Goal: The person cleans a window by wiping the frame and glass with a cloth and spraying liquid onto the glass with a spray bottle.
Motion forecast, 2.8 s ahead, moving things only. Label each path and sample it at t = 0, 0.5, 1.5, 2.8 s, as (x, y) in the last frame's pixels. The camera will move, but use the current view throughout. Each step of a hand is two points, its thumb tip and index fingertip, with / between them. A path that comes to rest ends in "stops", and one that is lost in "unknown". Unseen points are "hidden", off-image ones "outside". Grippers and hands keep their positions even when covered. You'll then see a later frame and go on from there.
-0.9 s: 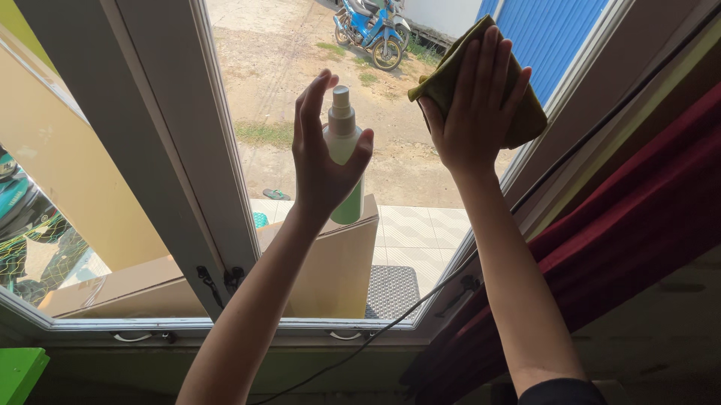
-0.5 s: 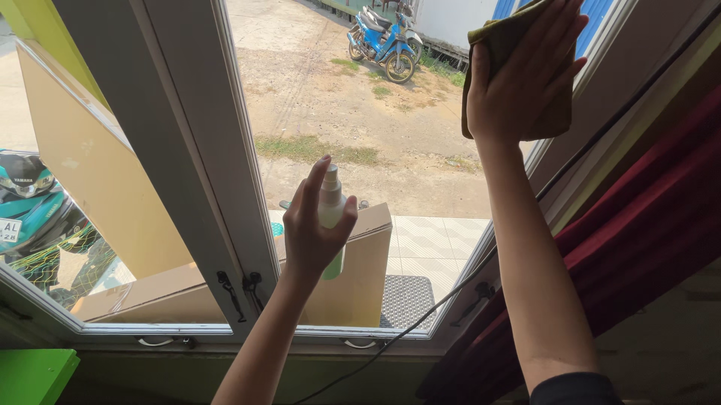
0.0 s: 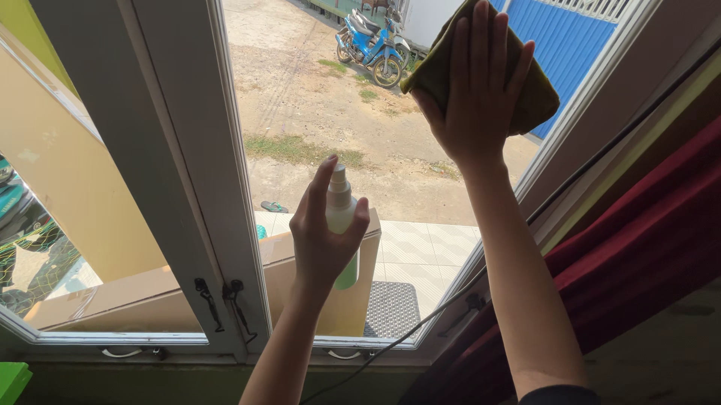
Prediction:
translucent spray bottle with green liquid: (341, 225) (341, 220) (357, 226) (347, 225)
olive green cloth: (481, 72) (530, 80) (524, 107) (561, 44)
left hand: (364, 203)/(332, 159) (366, 201)/(338, 155) (379, 205)/(354, 160) (372, 206)/(346, 163)
right hand: (412, 90)/(468, 28) (464, 77)/(546, 26) (504, 110)/(562, 76) (605, 7)/(619, 27)

